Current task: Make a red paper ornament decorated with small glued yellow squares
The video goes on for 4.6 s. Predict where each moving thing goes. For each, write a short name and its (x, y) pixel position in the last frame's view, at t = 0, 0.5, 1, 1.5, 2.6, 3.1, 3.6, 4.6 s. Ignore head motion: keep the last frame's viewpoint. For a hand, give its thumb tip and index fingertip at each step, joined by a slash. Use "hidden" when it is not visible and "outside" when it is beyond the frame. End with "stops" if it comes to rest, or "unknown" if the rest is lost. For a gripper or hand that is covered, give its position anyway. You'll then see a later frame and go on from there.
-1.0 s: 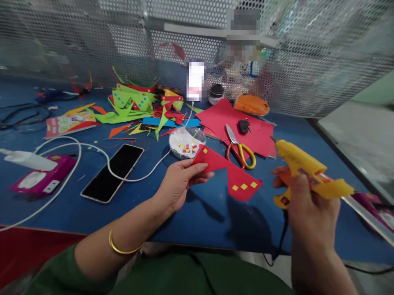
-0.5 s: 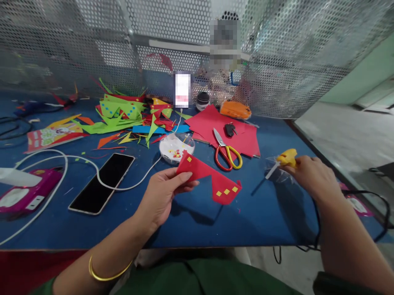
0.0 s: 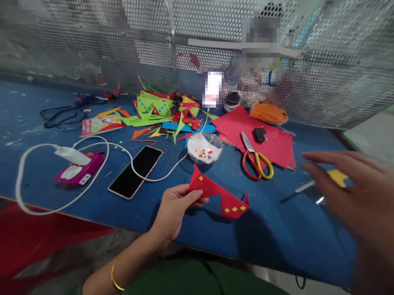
red paper ornament with yellow squares: (219, 193) (215, 195) (213, 197) (214, 197) (244, 181) (252, 180) (245, 173) (240, 173)
small yellow paper square: hidden hidden hidden hidden (239, 178) (245, 173) (237, 175) (235, 178)
left hand: (205, 189)/(205, 192) (203, 194)/(204, 197) (201, 196)/(203, 201) (201, 195)/(203, 199) (234, 181)/(232, 180) (238, 181)/(235, 183) (238, 179)/(235, 178) (236, 180)/(234, 180)
right hand: (290, 160)/(285, 156) (212, 143)/(213, 145) (210, 145)/(212, 147) (209, 144)/(211, 146) (242, 178)/(240, 180) (249, 172)/(245, 174) (241, 175)/(238, 175) (239, 176)/(239, 181)

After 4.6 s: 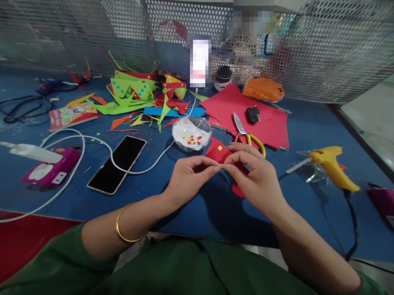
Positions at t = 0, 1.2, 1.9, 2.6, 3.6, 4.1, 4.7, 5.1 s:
small yellow paper square: (221, 166) (223, 163) (220, 161) (216, 159) stops
left hand: (222, 167)/(221, 167) (222, 165)/(218, 162) stops
right hand: (225, 163)/(226, 167) (227, 160)/(227, 165) (225, 160)/(224, 162) (221, 159)/(220, 161) (228, 164)/(224, 156) (226, 174)/(214, 157) (230, 175)/(219, 156) (225, 175)/(213, 158)

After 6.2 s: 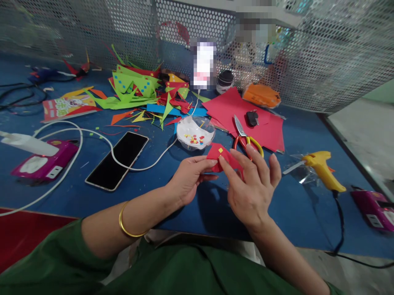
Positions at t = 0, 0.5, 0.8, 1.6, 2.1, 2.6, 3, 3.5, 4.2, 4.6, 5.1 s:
red paper ornament with yellow squares: (230, 159) (229, 158) (232, 162) (230, 165) (234, 163) (242, 158) (241, 156) (240, 154) (235, 144) stops
yellow hot glue gun: (322, 167) (322, 167) (322, 167) (322, 167) (322, 167) (322, 167) (322, 164) (332, 161) (246, 189) (244, 187) (243, 187)
small yellow paper square: hidden hidden (221, 157) (219, 158) (223, 157) (221, 151) (219, 150) (218, 150) (214, 145) stops
left hand: (220, 161)/(219, 160) (221, 161)/(219, 159) (221, 161)/(220, 159) (224, 160)/(220, 159) (228, 166)/(225, 165) (223, 163)/(224, 164) (222, 160)/(222, 162) (222, 161)/(222, 161) (219, 157)/(218, 155) stops
right hand: (232, 172)/(218, 158) (231, 171)/(219, 159) (236, 159)/(236, 146) (232, 161)/(229, 153) (238, 158)/(237, 149) (316, 155)/(325, 154) (314, 162)/(325, 168) (318, 166)/(331, 170) (231, 190)/(230, 186) (232, 190)/(232, 190) (231, 189)/(234, 192)

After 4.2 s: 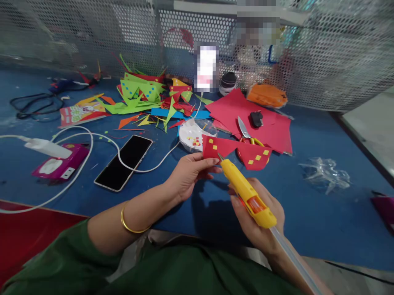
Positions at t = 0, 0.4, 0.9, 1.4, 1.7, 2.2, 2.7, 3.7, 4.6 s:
right hand: (232, 193)/(231, 190) (233, 194)/(233, 194) (233, 192)/(235, 196) (232, 192)/(238, 200) (233, 192)/(240, 202) (233, 192)/(241, 203) (232, 192)/(242, 203) (231, 191)/(242, 203) (234, 196)/(239, 201)

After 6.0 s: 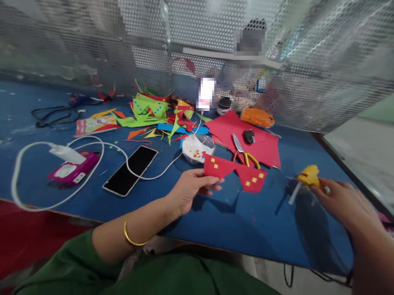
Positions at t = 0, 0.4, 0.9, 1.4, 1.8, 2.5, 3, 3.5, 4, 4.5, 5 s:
red paper ornament with yellow squares: (235, 170) (224, 193) (220, 192) (222, 192) (222, 192) (226, 181) (247, 167) (236, 159) (238, 161) (231, 146) (231, 149)
small yellow paper square: (216, 166) (207, 185) (207, 188) (208, 188) (207, 187) (210, 178) (236, 161) (223, 158) (222, 159) (214, 145) (215, 148)
small yellow paper square: hidden hidden hidden hidden hidden (230, 179) (249, 167) (238, 164) (225, 175) (215, 184) hidden
left hand: (220, 178)/(221, 176) (209, 197)/(210, 196) (207, 198)/(209, 198) (207, 199)/(209, 198) (207, 198)/(208, 196) (212, 189)/(213, 186) (238, 174)/(235, 173) (228, 168)/(227, 169) (228, 170)/(228, 170) (223, 155)/(221, 156) (220, 158)/(221, 159)
right hand: (304, 183)/(319, 190) (253, 152)/(250, 150) (203, 153)/(199, 156) (198, 154)/(201, 157) (202, 151)/(201, 155) (230, 174)/(231, 179) (251, 165)/(250, 171) (243, 169)/(237, 171) (235, 171)/(230, 173) (221, 187)/(218, 186) (215, 185)/(215, 186)

